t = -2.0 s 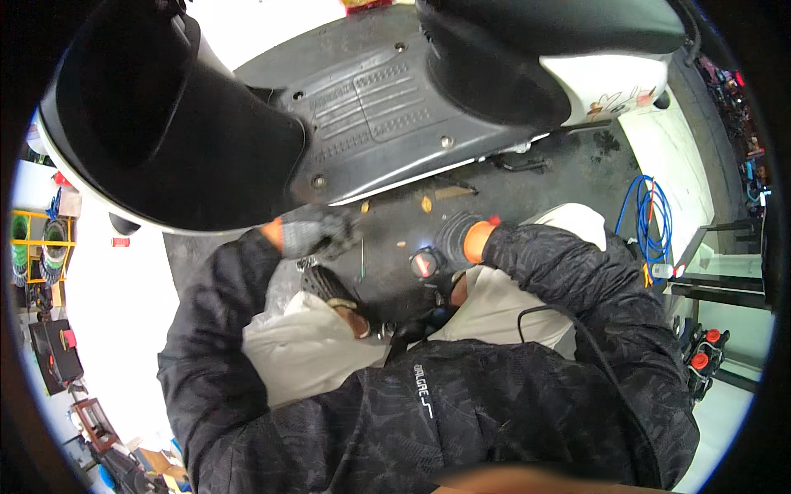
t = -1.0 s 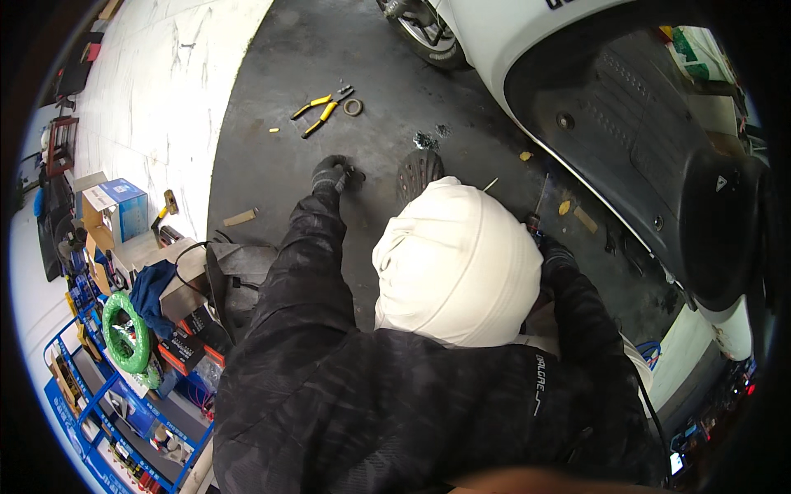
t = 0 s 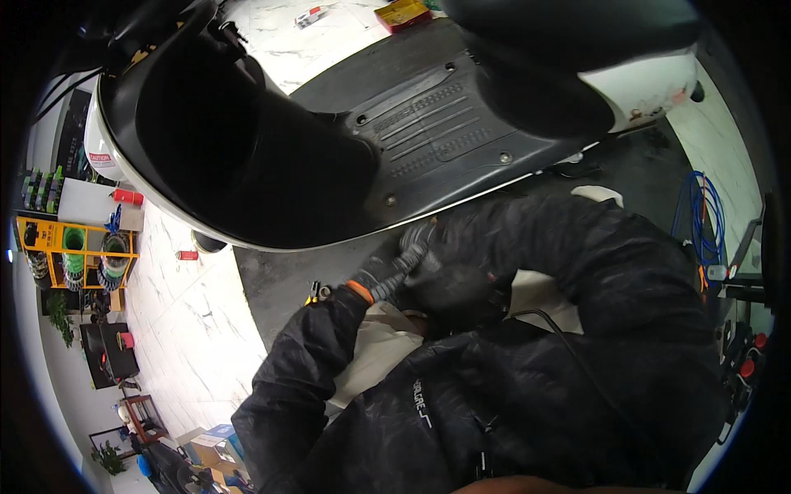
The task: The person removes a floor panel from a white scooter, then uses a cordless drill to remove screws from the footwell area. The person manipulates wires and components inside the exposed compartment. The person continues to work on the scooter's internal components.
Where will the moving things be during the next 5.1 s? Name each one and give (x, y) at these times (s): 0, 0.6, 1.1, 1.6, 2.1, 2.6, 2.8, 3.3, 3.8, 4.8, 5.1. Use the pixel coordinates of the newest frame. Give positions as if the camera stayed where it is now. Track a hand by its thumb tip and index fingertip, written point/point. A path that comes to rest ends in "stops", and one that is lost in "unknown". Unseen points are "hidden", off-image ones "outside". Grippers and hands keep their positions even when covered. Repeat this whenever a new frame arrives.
dark gray ribbed floor panel: (455, 121) (455, 121) (455, 121) (455, 121) (450, 121) (452, 117) (452, 115) (416, 95) (462, 201) (449, 208) (457, 217)
small green screwdriver: (428, 227) (413, 152) (411, 138) (418, 139) hidden hidden hidden hidden hidden (451, 275) (451, 275)
left hand: (417, 254)/(403, 239) (402, 138)/(403, 138) (404, 133)/(398, 136) (411, 127)/(403, 125) (404, 131)/(392, 140) (426, 124)/(408, 136) (424, 124)/(412, 139) (366, 113)/(360, 129) (425, 241)/(426, 244) (395, 208)/(392, 201) (419, 230)/(409, 213)
right hand: (419, 263)/(406, 254) (481, 223)/(474, 205) (495, 214)/(489, 199) (506, 200)/(501, 191) (505, 162)/(508, 155) (501, 152)/(501, 145) (500, 151)/(500, 145) (499, 156)/(508, 149) (515, 206)/(506, 197) (504, 233)/(508, 228) (506, 192)/(508, 169)

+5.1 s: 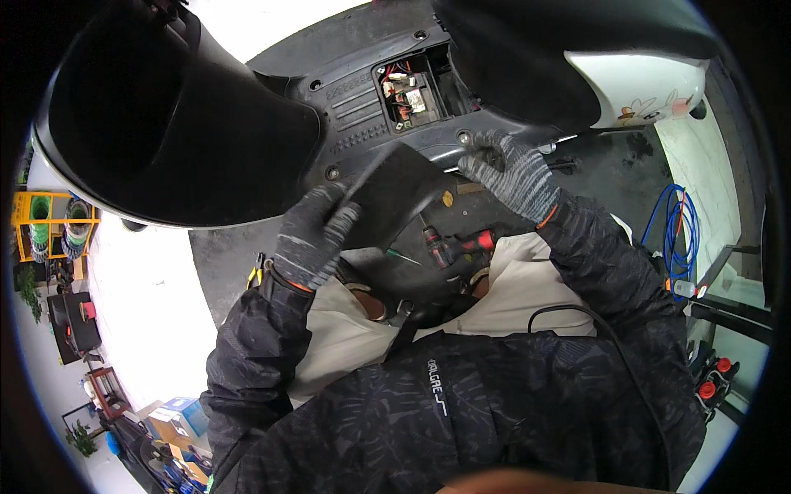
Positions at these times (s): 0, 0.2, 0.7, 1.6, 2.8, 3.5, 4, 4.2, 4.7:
dark gray ribbed floor panel: (391, 201) (405, 219) (401, 193) (406, 196) (422, 226) (466, 240) (456, 241) (463, 241) (361, 184)
left hand: (354, 210)/(346, 191) (379, 234)/(371, 210) (352, 207)/(350, 190) (375, 233)/(365, 219) (399, 253)/(384, 234) (434, 271)/(435, 255) (419, 271)/(422, 261) (423, 272)/(426, 256) (345, 174)/(333, 176)
right hand: (459, 176)/(467, 151) (441, 219)/(434, 177) (441, 195)/(440, 172) (454, 207)/(437, 182) (456, 216)/(437, 198) (391, 65)/(392, 73) (399, 65)/(401, 74) (390, 59)/(391, 67) (445, 90)/(442, 68)

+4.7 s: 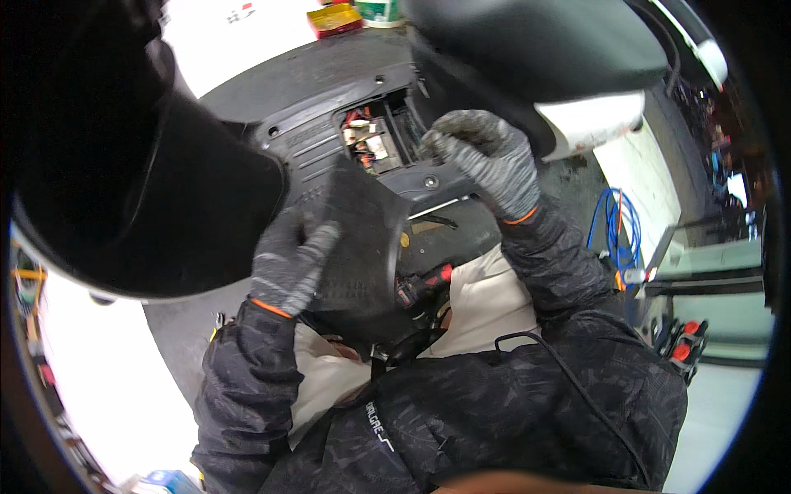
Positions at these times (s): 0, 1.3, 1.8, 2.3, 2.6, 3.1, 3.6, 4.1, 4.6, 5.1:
dark gray ribbed floor panel: (360, 241) (347, 217) (349, 218) (349, 218) (349, 220) (398, 233) (396, 271) (396, 270) (393, 279) (390, 280)
small metal clip: hidden (475, 167) (466, 174) (457, 180) (440, 183) (438, 218) (428, 221) (428, 211) stops
left hand: (331, 229)/(317, 232) (308, 220)/(301, 226) (310, 217)/(304, 225) (309, 218)/(304, 227) (312, 219)/(308, 226) (378, 247)/(359, 243) (381, 284)/(368, 275) (381, 283)/(367, 273) (378, 286)/(364, 278) (376, 288)/(361, 277)
right hand: (442, 146)/(436, 124) (480, 186)/(477, 158) (493, 150)/(469, 149) (470, 182)/(458, 164) (448, 204)/(436, 194) (441, 232)/(426, 219) (429, 232)/(416, 219) (432, 222)/(420, 206) (437, 230)/(426, 219) (429, 225)/(414, 210)

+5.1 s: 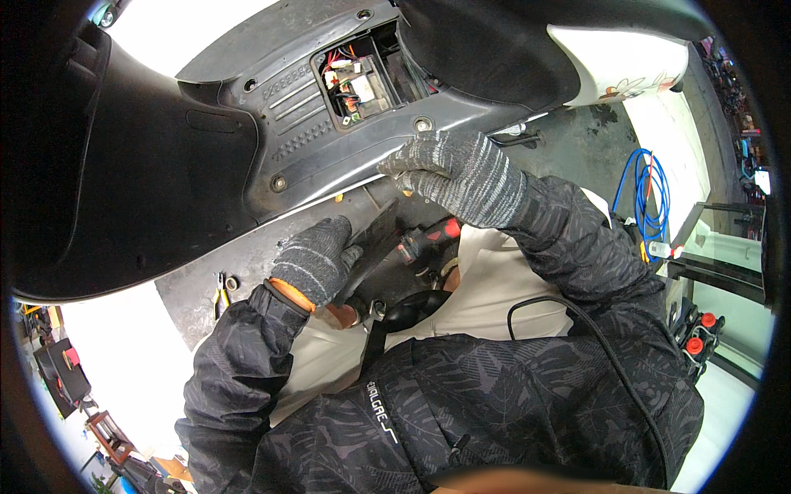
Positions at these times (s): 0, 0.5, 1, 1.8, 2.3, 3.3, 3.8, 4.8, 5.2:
dark gray ribbed floor panel: (373, 242) (373, 241) (377, 234) (373, 222) (370, 219) (370, 223) (366, 229) hidden hidden
left hand: (357, 252)/(342, 239) (357, 251)/(342, 239) (364, 245)/(350, 234) (357, 245)/(346, 230) (351, 244)/(344, 232) (346, 247)/(343, 238) (345, 250)/(340, 236) (338, 228)/(346, 215) (348, 212)/(356, 201)
right hand: (407, 183)/(388, 165) (406, 176)/(397, 157) (404, 84)/(379, 93) (354, 124)/(365, 112) (354, 110)/(372, 106) (352, 122)/(366, 113) (360, 114)/(359, 110) (374, 93)/(374, 90) (371, 106)/(373, 102)

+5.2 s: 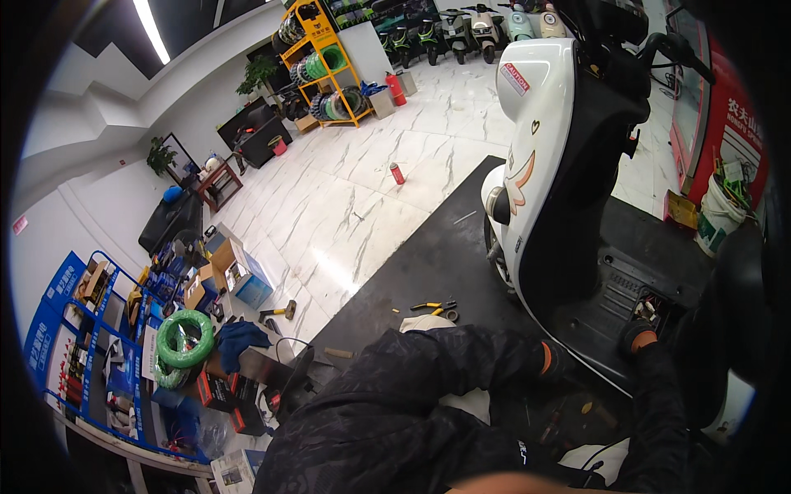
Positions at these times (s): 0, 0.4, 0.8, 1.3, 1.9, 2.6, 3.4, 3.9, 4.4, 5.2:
dark gray ribbed floor panel: hidden hidden hidden hidden (600, 394) (598, 368) (605, 356) stops
small green screwdriver: hidden hidden hidden hidden (528, 408) (528, 408) (568, 393) (597, 379) hidden hidden
left hand: (566, 379)/(573, 379) (568, 380)/(574, 380) (569, 383)/(574, 383) (571, 388)/(575, 387) (544, 375)/(545, 373) (525, 380)/(528, 375) (518, 411)/(516, 409) (596, 375)/(600, 368) (603, 340)/(599, 337) (615, 337)/(606, 332)
right hand: (627, 343)/(630, 342) (624, 341)/(627, 339) (625, 334)/(628, 331) (630, 331)/(633, 328) (640, 341)/(644, 337) (638, 361)/(645, 355) (639, 361)/(649, 353) (643, 356)/(651, 349) (641, 359)/(649, 351) (621, 338)/(630, 339)

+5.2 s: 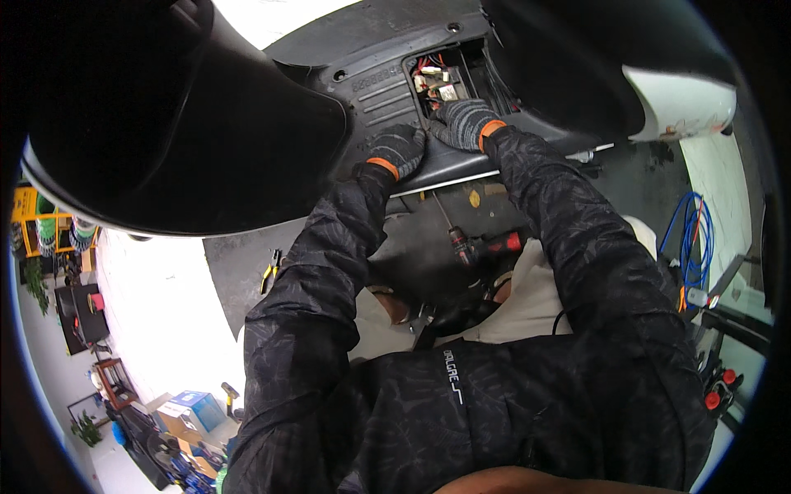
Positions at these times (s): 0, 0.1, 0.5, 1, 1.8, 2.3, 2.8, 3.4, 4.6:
left hand: (423, 133)/(411, 134) (423, 135)/(413, 137) (424, 133)/(412, 140) (425, 130)/(413, 138) (423, 135)/(412, 139) (422, 132)/(410, 140) (423, 132)/(412, 140) (424, 130)/(413, 137) (396, 164)/(388, 159)

